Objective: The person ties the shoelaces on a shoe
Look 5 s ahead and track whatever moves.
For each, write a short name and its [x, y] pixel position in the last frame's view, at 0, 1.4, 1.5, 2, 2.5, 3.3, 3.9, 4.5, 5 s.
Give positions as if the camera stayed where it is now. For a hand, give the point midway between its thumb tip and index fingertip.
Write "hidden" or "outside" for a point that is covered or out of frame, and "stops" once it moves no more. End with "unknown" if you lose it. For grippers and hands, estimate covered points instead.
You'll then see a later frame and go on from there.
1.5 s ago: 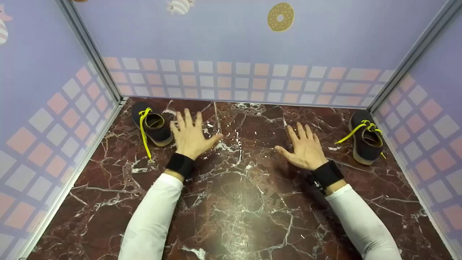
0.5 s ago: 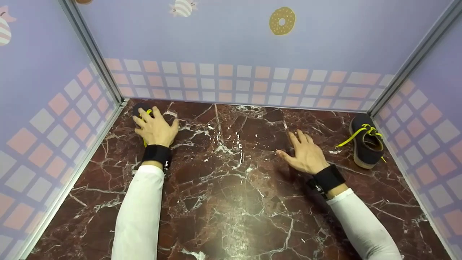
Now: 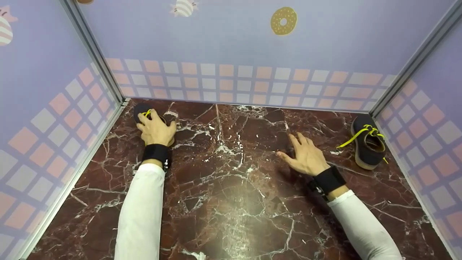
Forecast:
dark sneaker with yellow laces: [152, 125] [154, 125] [157, 126] [170, 123] [193, 123] [230, 137] [252, 156] [255, 164] [256, 170]
left hand: [160, 112] [155, 114] [156, 114] [169, 110] [190, 111] [228, 126] [251, 151] [266, 172] [254, 160]
right hand: [282, 140] [280, 142] [280, 143] [277, 143] [270, 142] [261, 134] [255, 141] [256, 155] [254, 157]

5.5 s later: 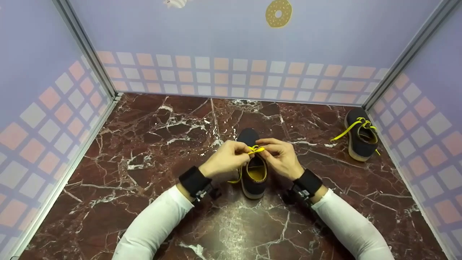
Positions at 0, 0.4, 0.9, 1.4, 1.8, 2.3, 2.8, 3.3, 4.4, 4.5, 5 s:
left hand: [248, 154] [250, 146] [254, 133] [256, 119] [262, 124] [265, 128] [258, 122] [256, 121] [255, 119] [255, 118] [245, 111]
right hand: [256, 148] [259, 143] [263, 133] [263, 130] [262, 127] [259, 122] [263, 122] [258, 134] [256, 122] [258, 117] [268, 110]

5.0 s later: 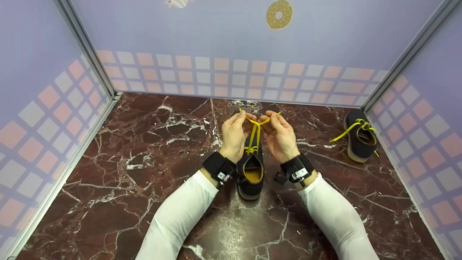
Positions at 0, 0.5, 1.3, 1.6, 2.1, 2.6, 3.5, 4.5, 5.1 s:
left hand: [246, 112] [234, 115] [233, 136] [243, 154] [240, 151] [237, 152] [241, 156] [251, 143] [251, 141]
right hand: [268, 111] [281, 116] [269, 147] [261, 151] [262, 153] [262, 154] [262, 156] [262, 158] [267, 153]

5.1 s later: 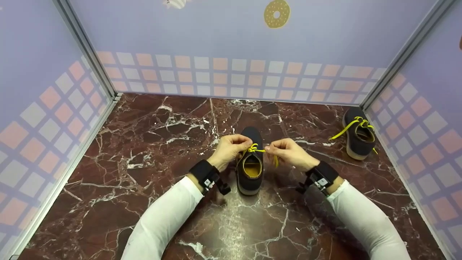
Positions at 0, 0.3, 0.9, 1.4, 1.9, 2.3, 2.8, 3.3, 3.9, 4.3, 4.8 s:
left hand: [250, 140] [249, 139] [251, 139] [252, 140] [254, 140] [252, 140] [249, 138] [248, 137] [242, 140] [240, 139] [235, 142]
right hand: [266, 151] [272, 140] [274, 124] [258, 113] [236, 126] [234, 126] [250, 137] [250, 139] stops

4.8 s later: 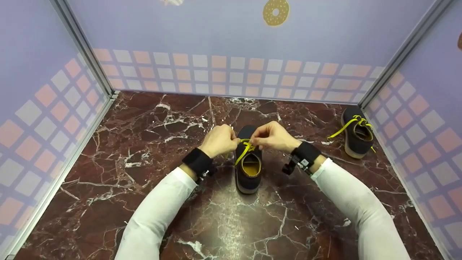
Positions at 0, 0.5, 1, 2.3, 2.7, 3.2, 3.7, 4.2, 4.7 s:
left hand: [234, 141] [242, 146] [252, 143] [263, 148] [260, 157] [250, 137] stops

